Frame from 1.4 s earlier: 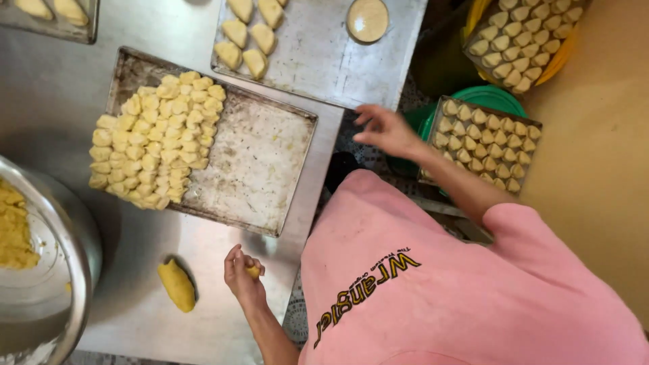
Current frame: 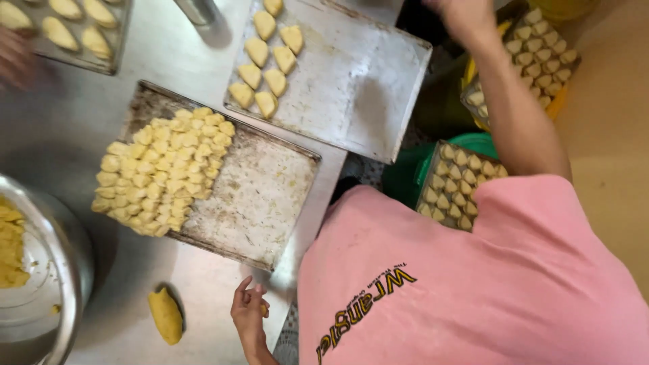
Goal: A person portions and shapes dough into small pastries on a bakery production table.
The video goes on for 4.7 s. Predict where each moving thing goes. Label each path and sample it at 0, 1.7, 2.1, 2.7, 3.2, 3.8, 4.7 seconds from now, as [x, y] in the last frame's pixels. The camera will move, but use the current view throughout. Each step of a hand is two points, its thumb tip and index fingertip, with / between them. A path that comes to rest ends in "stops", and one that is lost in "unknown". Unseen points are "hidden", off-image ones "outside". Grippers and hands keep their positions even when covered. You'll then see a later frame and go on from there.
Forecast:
small lump of yellow filling: [265, 309] hidden [166, 315] [259, 279] [320, 255] [340, 193] hidden

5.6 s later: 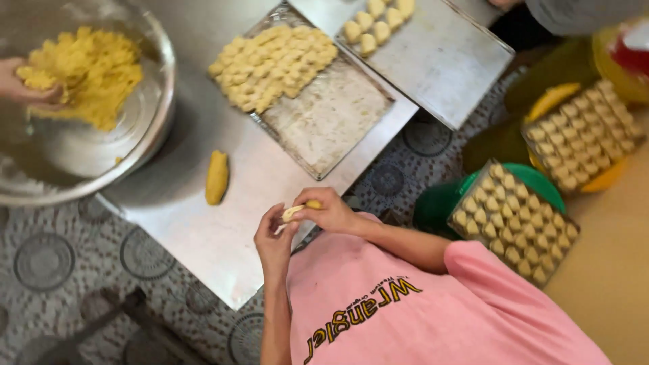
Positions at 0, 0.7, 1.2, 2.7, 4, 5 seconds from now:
small lump of yellow filling: [313, 204] [315, 204] [306, 203] [320, 191] [284, 257] [332, 196]
pale dough piece: [292, 213] [298, 217] [292, 219] [301, 206] [279, 246] [333, 190]
left hand: [294, 221]/[286, 209] [307, 226]/[298, 216] [291, 226]/[285, 219] [291, 210]/[292, 211] [275, 254]/[278, 245] [330, 196]/[328, 187]
right hand: [293, 215]/[292, 209] [300, 218]/[298, 210] [298, 218]/[295, 211] [316, 204]/[307, 190] [277, 254]/[277, 239] [332, 195]/[329, 187]

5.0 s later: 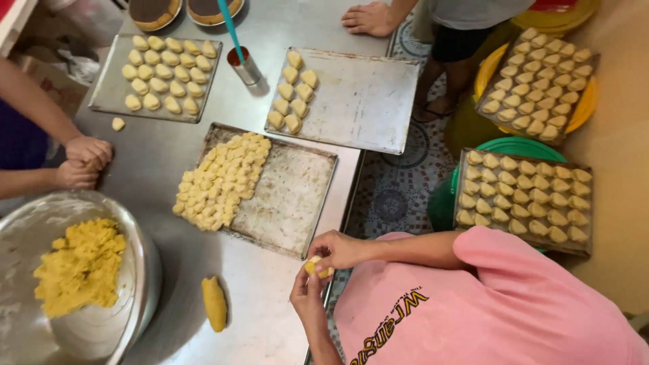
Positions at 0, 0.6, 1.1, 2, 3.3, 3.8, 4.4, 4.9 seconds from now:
small lump of yellow filling: [317, 270] [311, 282] [286, 318] [274, 318] [289, 299] [293, 274] hidden hidden
pale dough piece: [315, 264] [312, 277] [286, 313] [273, 312] [291, 296] [295, 270] [254, 332] [245, 334]
left hand: [314, 272]/[312, 262] [308, 285]/[305, 269] [282, 320]/[277, 305] [272, 320]/[266, 305] [293, 303]/[287, 285] [290, 277]/[284, 265] [247, 330]/[245, 312] [233, 327]/[247, 314]
right hand: [316, 270]/[311, 263] [306, 259]/[293, 223] [282, 318]/[271, 265] [256, 308]/[238, 258] [294, 298]/[287, 288] [292, 278]/[284, 267] [256, 327]/[253, 319] [253, 337]/[242, 324]

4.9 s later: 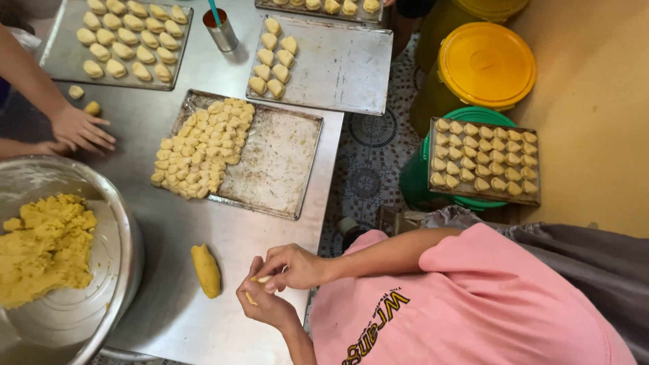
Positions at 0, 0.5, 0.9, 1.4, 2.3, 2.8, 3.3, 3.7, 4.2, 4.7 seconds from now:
yellow filling log: [206, 271] [206, 271] [206, 271] [206, 271] [206, 271] [206, 271] [206, 271] [206, 271] [200, 269] [264, 255]
pale dough piece: [258, 288] [263, 280] [277, 293] [275, 253] [269, 261] [273, 273] [280, 262] [289, 199] [299, 128] [300, 44]
left hand: [245, 280]/[256, 270] [250, 281]/[247, 269] [288, 281]/[262, 268] [265, 250]/[263, 241] [295, 269]/[261, 266] [276, 307]/[253, 300] [299, 291]/[290, 272] [270, 335]/[257, 321] [214, 263]/[179, 270] [274, 234]/[252, 240]
right hand: [266, 290]/[254, 279] [268, 285]/[256, 275] [281, 313]/[274, 291] [311, 245]/[303, 229] [283, 270]/[268, 253] [234, 287]/[226, 259] [296, 267]/[284, 267] [271, 269]/[255, 253] [304, 135]/[296, 121] [304, 39]/[306, 33]

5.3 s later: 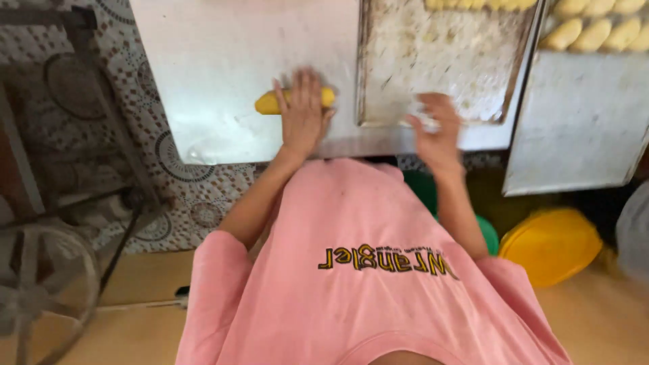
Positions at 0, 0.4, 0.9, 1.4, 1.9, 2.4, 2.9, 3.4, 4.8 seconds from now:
yellow filling log: [294, 99] [294, 100] [288, 68] [315, 39] stops
small lump of yellow filling: hidden hidden [429, 98] [478, 140] [424, 71] [339, 114] [347, 125] [293, 137] [256, 159]
pale dough piece: hidden hidden hidden hidden [383, 23] [307, 104] [321, 116] [295, 125] [253, 164]
left hand: [328, 103]/[315, 67] [320, 116]/[315, 99] [331, 89]/[327, 70] outside [379, 9]/[383, 0] [306, 125]/[307, 98] [319, 120]/[318, 122] [292, 147]/[292, 124] [286, 188]/[270, 128]
right hand: [412, 112]/[423, 92] [310, 110]/[322, 87] [431, 96]/[434, 84] [493, 121]/[485, 131] [396, 58]/[415, 31] [306, 110]/[320, 100] [321, 130]/[332, 114] [293, 148]/[295, 116] [259, 160]/[270, 149]

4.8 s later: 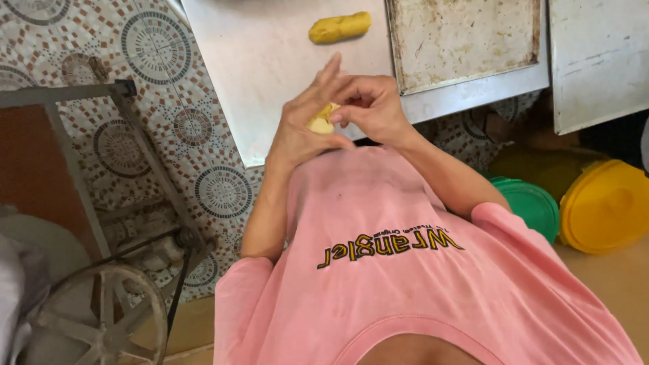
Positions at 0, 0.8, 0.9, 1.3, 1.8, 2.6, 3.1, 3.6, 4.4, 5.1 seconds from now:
yellow filling log: [340, 27] [340, 27] [340, 27] [340, 27] [340, 27] [340, 27] [333, 28] [336, 47] [349, 51] [337, 78]
pale dough piece: [322, 121] [312, 87] [309, 88] [310, 95] [311, 102] [315, 112] [567, 20] [562, 3] stops
left hand: [358, 133]/[341, 68] [330, 116]/[303, 87] [308, 114]/[273, 88] [250, 134]/[219, 114] [299, 122]/[296, 86] [308, 59]/[310, 38] [344, 11]/[293, 15] [341, 46]/[321, 24] [368, 56]/[348, 38] [366, 68]/[339, 49]
right hand: [327, 115]/[336, 102] [317, 123]/[315, 87] [317, 105]/[317, 74] [264, 101]/[280, 67] [311, 89]/[304, 85] [314, 116]/[322, 102] [560, 22]/[585, 6] [571, 4]/outside [545, 25]/[548, 11] [547, 14]/[542, 9]

